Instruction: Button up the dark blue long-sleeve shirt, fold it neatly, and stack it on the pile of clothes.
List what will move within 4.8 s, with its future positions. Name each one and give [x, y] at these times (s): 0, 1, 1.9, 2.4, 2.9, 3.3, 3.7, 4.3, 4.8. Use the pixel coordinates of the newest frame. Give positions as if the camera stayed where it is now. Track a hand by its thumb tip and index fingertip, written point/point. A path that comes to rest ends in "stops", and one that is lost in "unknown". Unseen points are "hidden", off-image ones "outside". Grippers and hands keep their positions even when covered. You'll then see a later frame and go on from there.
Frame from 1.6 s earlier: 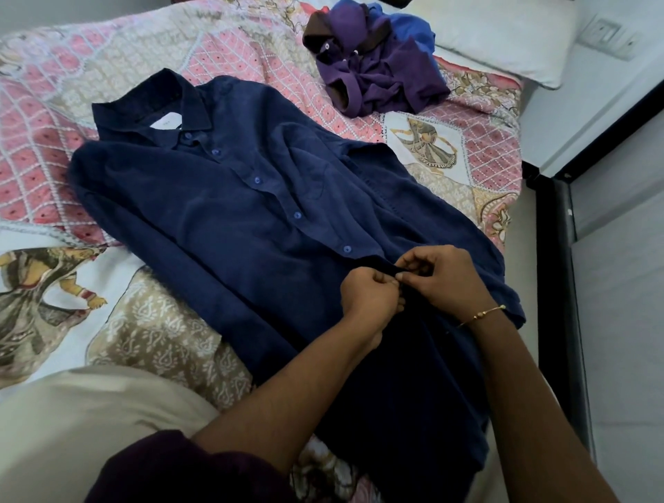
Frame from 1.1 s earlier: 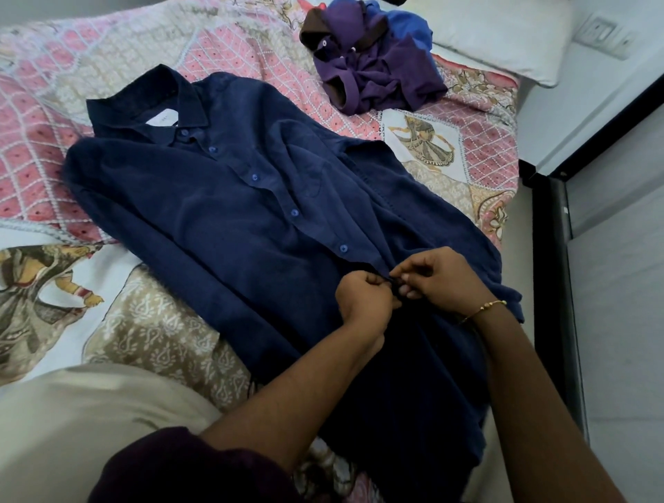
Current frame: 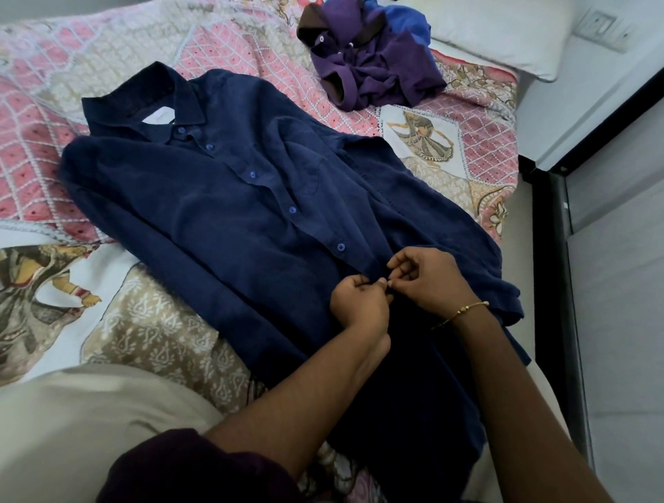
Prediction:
left hand: [383, 281]/[378, 278] [366, 271]/[355, 263] [349, 272]/[347, 271] [343, 286]/[329, 271] [342, 275]/[325, 268] [338, 271]/[330, 268] [350, 250]/[350, 255] [358, 251]/[360, 252] [356, 252]/[357, 249]
right hand: [392, 281]/[386, 270] [424, 297]/[413, 282] [355, 291]/[360, 271] [343, 285]/[343, 267] [349, 273]/[348, 260] [356, 280]/[353, 275] [371, 252]/[368, 262] [365, 243]/[363, 228] [362, 247]/[364, 236]

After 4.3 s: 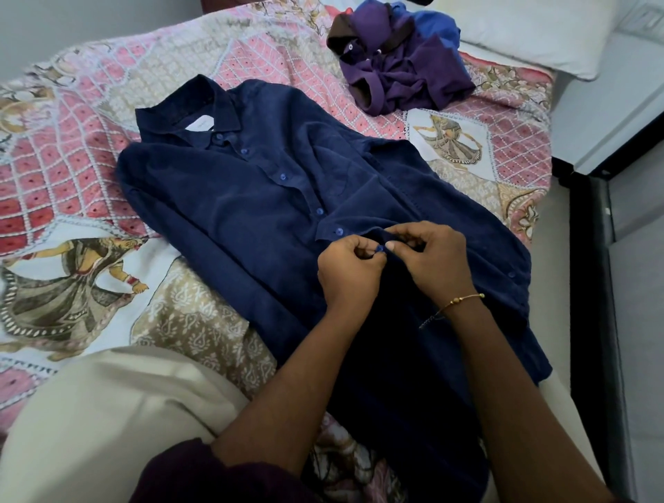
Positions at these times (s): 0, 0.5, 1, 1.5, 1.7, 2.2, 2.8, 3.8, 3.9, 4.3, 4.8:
dark blue long-sleeve shirt: [330, 226] [329, 229] [330, 230] [329, 231] [331, 229] [332, 229] [324, 233] [337, 203] [367, 185] outside hidden
left hand: [381, 250]/[383, 251] [379, 251]/[380, 248] [377, 256]/[379, 254] [375, 253]/[381, 255] [378, 245]/[383, 256] [361, 239]/[365, 244] [283, 143]/[282, 153] outside/[247, 37] outside outside unknown
right hand: [388, 242]/[387, 228] [385, 246]/[387, 234] [381, 248]/[384, 237] [379, 258]/[385, 245] [386, 255]/[390, 243] [412, 287]/[406, 278] [327, 195]/[319, 190] [217, 60]/[228, 58] [255, 4]/outside outside unknown

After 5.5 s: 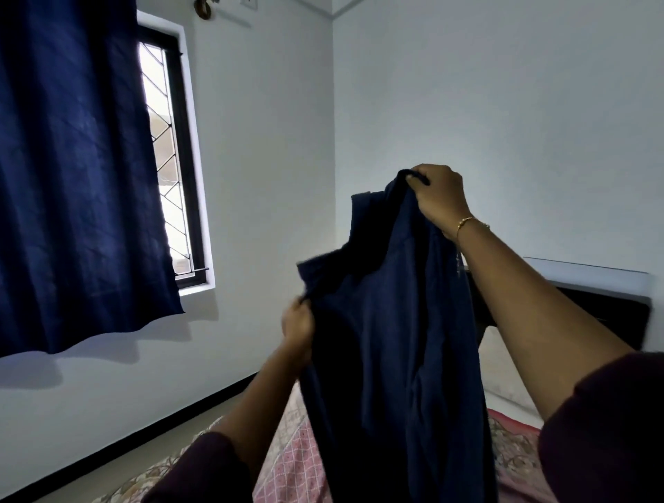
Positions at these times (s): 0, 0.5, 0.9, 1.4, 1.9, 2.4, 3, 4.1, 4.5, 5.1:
dark blue long-sleeve shirt: [394, 394] [343, 377] [357, 389] [369, 419] [256, 489] outside outside outside outside outside
left hand: [303, 296]/[313, 292] [270, 189]/[273, 200] [305, 208]/[317, 221] [265, 293]/[272, 308] [189, 419]/[198, 420] [169, 452]/[172, 461] [166, 497]/outside outside outside outside
right hand: [414, 177]/[410, 187] [468, 217]/[449, 205] [490, 224]/[477, 206] [397, 239]/[389, 231] [293, 376]/[291, 375] [263, 417]/[265, 407] [229, 466]/[237, 452] outside outside outside

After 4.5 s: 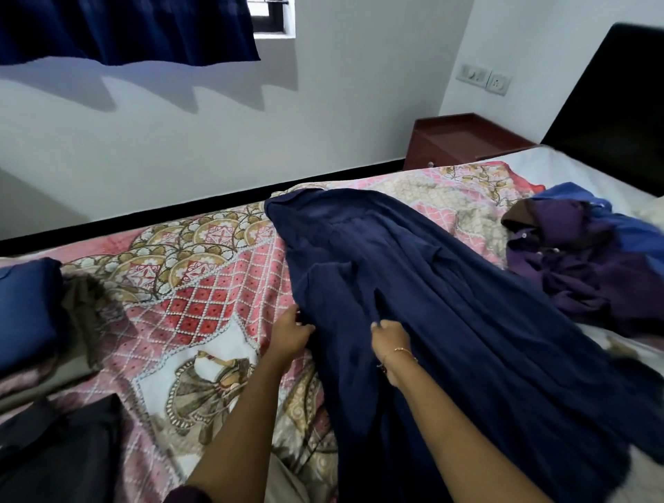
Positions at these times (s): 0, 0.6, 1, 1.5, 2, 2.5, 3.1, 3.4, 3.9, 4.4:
dark blue long-sleeve shirt: [420, 316] [421, 309] [418, 314] [419, 318] [416, 332] [411, 353] [419, 342] [420, 339] [445, 332] [442, 324]
left hand: [310, 329]/[310, 314] [334, 321]/[318, 301] [354, 328]/[335, 322] [297, 313]/[296, 301] [273, 334]/[275, 328] [247, 354]/[248, 340] [352, 378]/[347, 353] [316, 356]/[309, 337] [379, 305]/[386, 292] [384, 299]/[385, 294]
right hand: [375, 325]/[376, 338] [426, 335]/[438, 311] [424, 381]/[428, 369] [507, 353]/[495, 317] [389, 396]/[400, 385] outside [487, 401]/[477, 371] [512, 392]/[501, 353] [575, 358]/[565, 325] [488, 358]/[490, 356]

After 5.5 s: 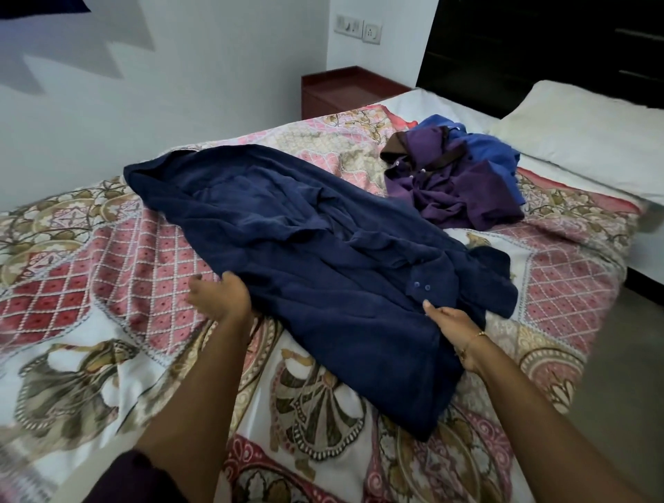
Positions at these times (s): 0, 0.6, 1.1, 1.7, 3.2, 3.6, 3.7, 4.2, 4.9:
dark blue long-sleeve shirt: [322, 249] [336, 255] [332, 246] [339, 253] [360, 236] [344, 239] [338, 247] [322, 236] [309, 200]
left hand: [226, 275]/[210, 275] [311, 306]/[310, 310] [361, 392]/[362, 381] [360, 420]/[367, 408] [410, 330]/[387, 333] [368, 279]/[353, 279] [354, 269]/[343, 273] [328, 207]/[318, 208] [276, 156]/[295, 162]
right hand: [419, 301]/[418, 326] [421, 356]/[413, 341] [422, 402]/[434, 373] [417, 391]/[429, 376] [464, 276]/[459, 269] [410, 249]/[408, 243] [395, 255]/[395, 248] [360, 221]/[355, 215] [289, 173]/[279, 174]

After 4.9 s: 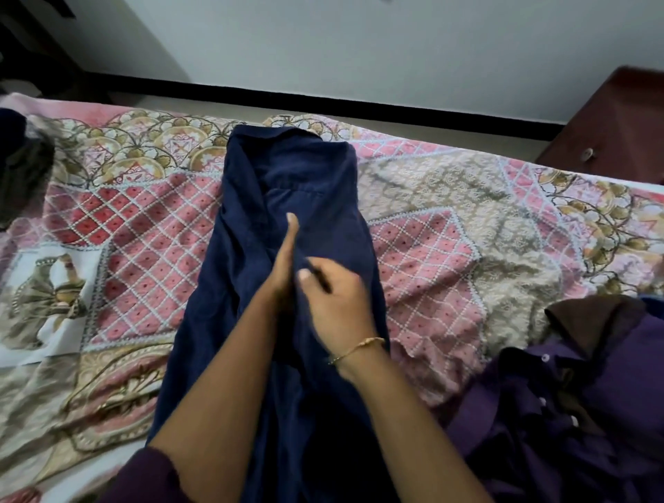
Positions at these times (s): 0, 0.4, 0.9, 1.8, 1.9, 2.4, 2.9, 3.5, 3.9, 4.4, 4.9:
dark blue long-sleeve shirt: [290, 327] [286, 325] [308, 328] [331, 318] [332, 319] [323, 312] [306, 295] [302, 292] [301, 296] [289, 285] [283, 307]
left hand: [318, 231]/[337, 257] [245, 264]/[247, 267] [300, 313]/[282, 299] [302, 242]/[292, 218] [283, 222]/[269, 204] [216, 176]/[216, 180] [221, 157]/[210, 174] [192, 163]/[177, 169] [177, 144]/[171, 138] [150, 220]/[151, 232] [177, 253]/[174, 242]
right hand: [300, 272]/[293, 262] [422, 272]/[414, 255] [308, 307]/[311, 294] [388, 267]/[379, 276] [377, 264]/[370, 270] [311, 233]/[308, 225] [204, 218]/[191, 210] [165, 207]/[161, 208] [192, 200]/[179, 205] [203, 198]/[202, 201] [189, 249]/[203, 268]

